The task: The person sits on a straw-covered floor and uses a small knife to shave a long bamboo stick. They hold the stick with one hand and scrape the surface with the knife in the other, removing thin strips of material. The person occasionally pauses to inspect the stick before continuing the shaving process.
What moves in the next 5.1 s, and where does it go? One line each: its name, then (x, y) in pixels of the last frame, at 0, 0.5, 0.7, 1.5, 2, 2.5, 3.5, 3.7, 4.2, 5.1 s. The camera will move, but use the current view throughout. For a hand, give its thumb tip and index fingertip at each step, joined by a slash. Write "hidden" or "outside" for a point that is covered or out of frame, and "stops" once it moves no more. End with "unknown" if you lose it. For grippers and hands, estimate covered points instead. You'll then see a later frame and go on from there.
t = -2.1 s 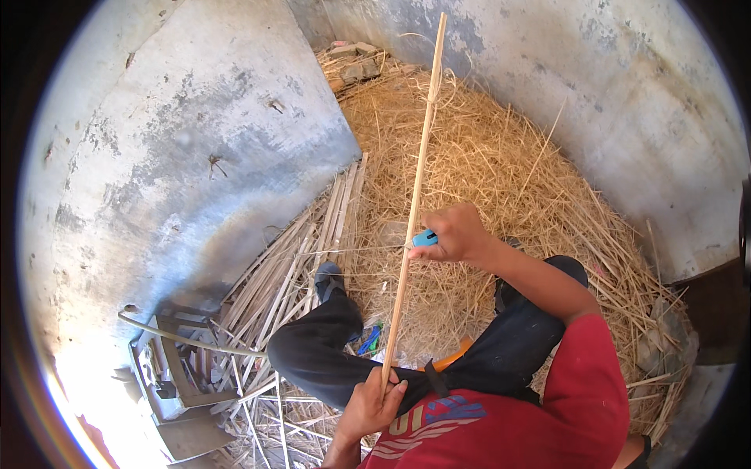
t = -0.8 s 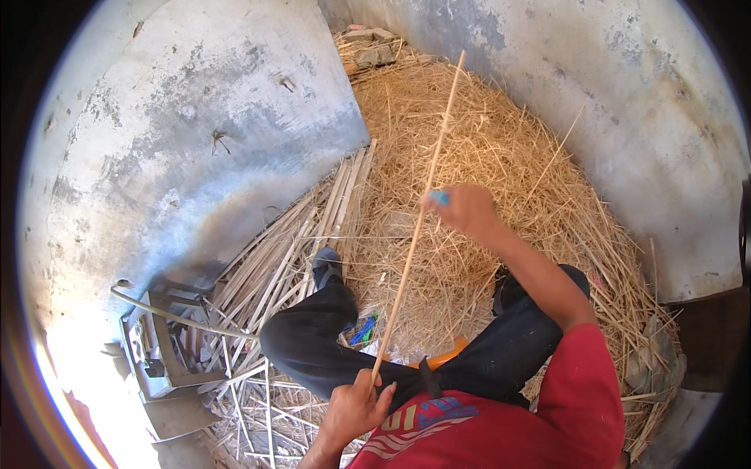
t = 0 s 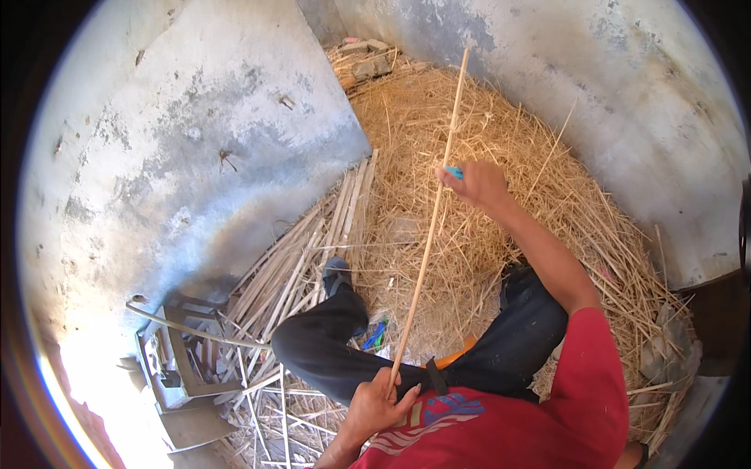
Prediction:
long bamboo strip: (434, 218) (445, 229) (437, 229) (401, 232) (392, 240) (401, 235) (404, 239) (406, 230) (405, 222) (413, 239)
blue utility knife: (454, 172) (473, 158) (459, 181) (420, 257) (406, 288) (417, 269) (415, 283) (418, 266) (419, 267) (430, 223)
left hand: (415, 388)/(392, 386) (416, 410)/(396, 406) (408, 406)/(396, 408) (394, 320)/(405, 321) (393, 335)/(392, 333) (397, 339)/(391, 329) (399, 347)/(391, 329) (399, 342)/(392, 323) (398, 342)/(393, 324) (406, 358)/(396, 338)
right hand: (427, 193)/(460, 199) (456, 160)/(485, 174) (438, 180)/(458, 198) (407, 273)/(435, 248) (395, 305)/(418, 276) (401, 289)/(428, 259) (405, 288)/(430, 259) (404, 274)/(435, 245) (403, 294)/(431, 252) (414, 234)/(444, 219)

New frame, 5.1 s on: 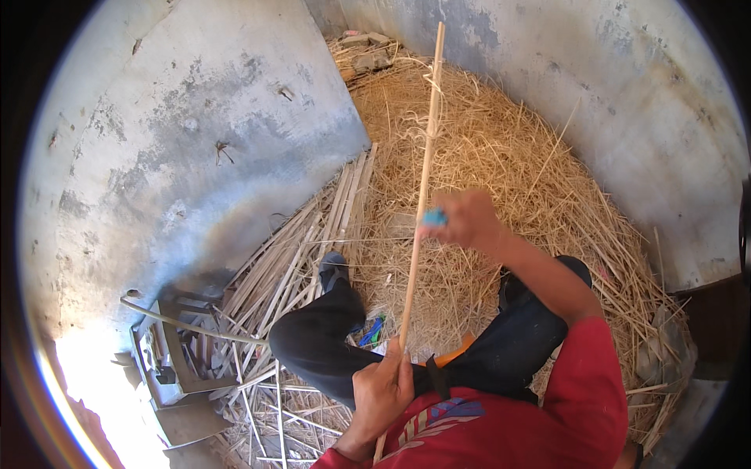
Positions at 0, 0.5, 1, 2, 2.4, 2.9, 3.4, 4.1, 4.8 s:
long bamboo strip: (418, 234) (441, 237) (398, 228) (393, 238) (398, 240) (413, 248) (405, 245) (419, 242) (406, 241)
blue utility knife: (435, 218) (470, 158) (418, 268) (414, 254) (412, 281) (436, 179) (420, 256) (457, 164) (426, 288)
left hand: (408, 358)/(398, 337) (416, 363)/(408, 344) (392, 346)/(399, 331) (393, 346)/(392, 329) (393, 343)/(398, 338) (399, 354)/(400, 341) (399, 353)/(393, 337) (408, 359)/(406, 342) (400, 354)/(394, 337)
right hand: (419, 229)/(449, 215) (449, 163)/(478, 166) (410, 287)/(429, 259) (401, 281)/(430, 256) (400, 288)/(431, 264) (414, 210)/(442, 202) (408, 258)/(431, 236) (438, 169)/(464, 177) (414, 301)/(438, 271)

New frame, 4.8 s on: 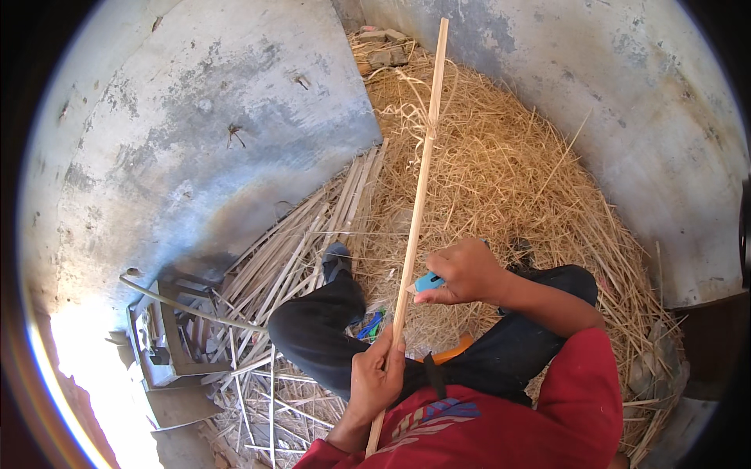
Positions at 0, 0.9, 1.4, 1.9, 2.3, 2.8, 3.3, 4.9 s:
long bamboo strip: (414, 234) (431, 239) (417, 235) (420, 238) (425, 246) (430, 242) (440, 240) (413, 245)
blue utility knife: (431, 281) (454, 205) (429, 258) (434, 237) (449, 195) (457, 195) (474, 154) (434, 223)
left hand: (401, 346)/(396, 329) (408, 350)/(401, 328) (406, 349)/(398, 330) (403, 352)/(397, 333) (407, 358)/(399, 337) (411, 355)/(403, 334) (412, 360)/(405, 339) (399, 355)/(393, 335)
right hand: (418, 294)/(444, 267) (428, 233)/(458, 223) (420, 259)/(447, 240) (422, 245)/(449, 231) (431, 201)/(456, 198) (437, 209)/(464, 207) (454, 160)/(482, 166) (415, 244)/(446, 233)

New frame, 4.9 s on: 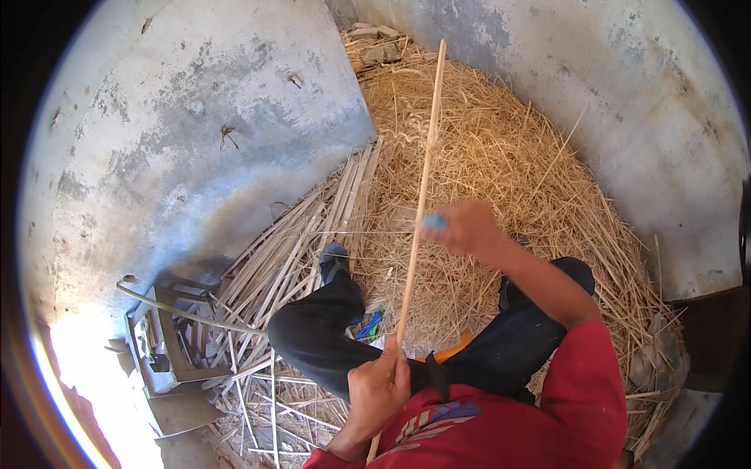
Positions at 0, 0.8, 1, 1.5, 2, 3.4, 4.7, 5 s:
long bamboo strip: (415, 244) (429, 253) (414, 249) (414, 243) (427, 244) (424, 232) (416, 234) (422, 233)
blue utility knife: (435, 222) (456, 185) (426, 269) (431, 252) (454, 189) (444, 227) (432, 249) (442, 222)
left hand: (403, 356)/(396, 337) (409, 359)/(403, 338) (404, 352)/(397, 334) (404, 351)/(400, 336) (409, 353)/(406, 339) (406, 343)/(412, 325) (403, 350)/(399, 331) (406, 353)/(404, 333)
right hand: (417, 243)/(448, 232) (432, 210)/(459, 209) (415, 266)/(440, 252) (416, 260)/(445, 241) (430, 214)/(458, 211) (423, 260)/(454, 240) (416, 258)/(447, 242) (427, 228)/(461, 222)

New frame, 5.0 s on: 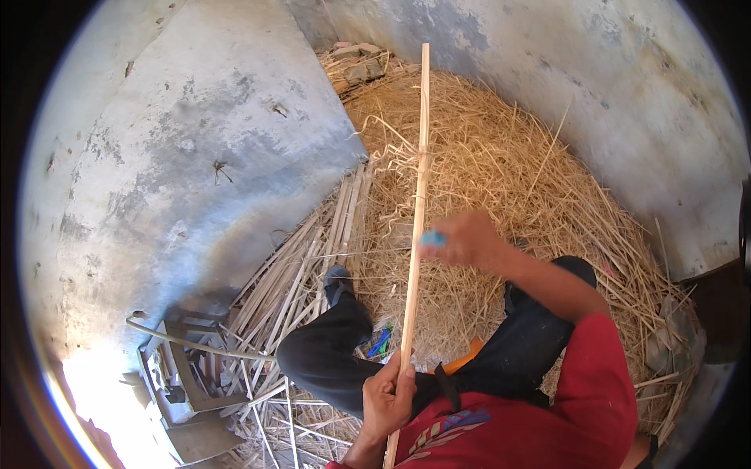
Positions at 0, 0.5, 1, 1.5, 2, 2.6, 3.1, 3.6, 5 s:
long bamboo strip: (415, 252) (436, 251) (420, 246) (413, 254) (409, 261) (412, 248) (377, 232) (412, 236) (416, 238)
blue utility knife: (434, 239) (464, 157) (436, 291) (430, 264) (424, 293) (436, 254) (443, 238) (429, 256) (434, 287)
left hand: (411, 370)/(407, 350) (421, 374)/(418, 354) (415, 369)/(409, 350) (416, 370)/(405, 352) (409, 367)/(398, 348) (415, 364)/(404, 344) (398, 351)/(387, 333) (414, 352)/(401, 335) (415, 355)/(401, 334)
right hand: (419, 247)/(453, 237) (445, 168)/(475, 172) (421, 310)/(452, 279) (419, 275)/(449, 254) (413, 320)/(439, 283) (418, 271)/(450, 244) (429, 258)/(447, 246) (419, 277)/(441, 250) (420, 310)/(447, 275)

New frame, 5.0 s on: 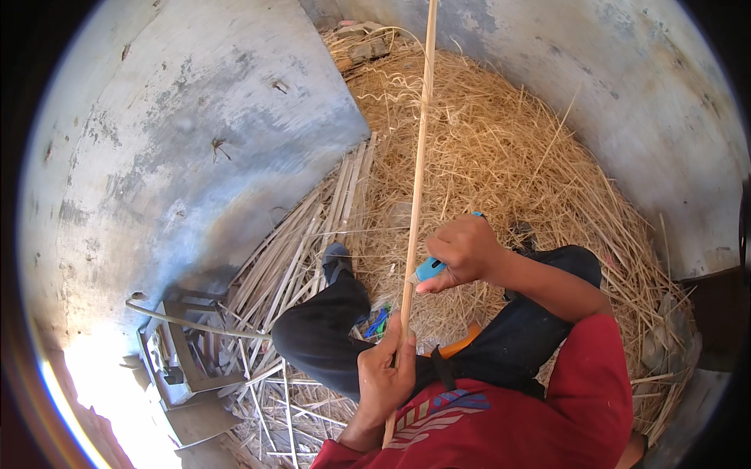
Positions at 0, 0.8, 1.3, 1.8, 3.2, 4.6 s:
long bamboo strip: (415, 216) (416, 227) (416, 232) (416, 224) (419, 231) (413, 241)
blue utility knife: (432, 267) (434, 219) (438, 197) (436, 202) (436, 215) (425, 260)
right hand: (417, 291)/(446, 255) (414, 252)/(448, 232) (419, 218)/(452, 210) (419, 220)/(456, 205) (418, 240)/(453, 223) (410, 283)/(437, 255)

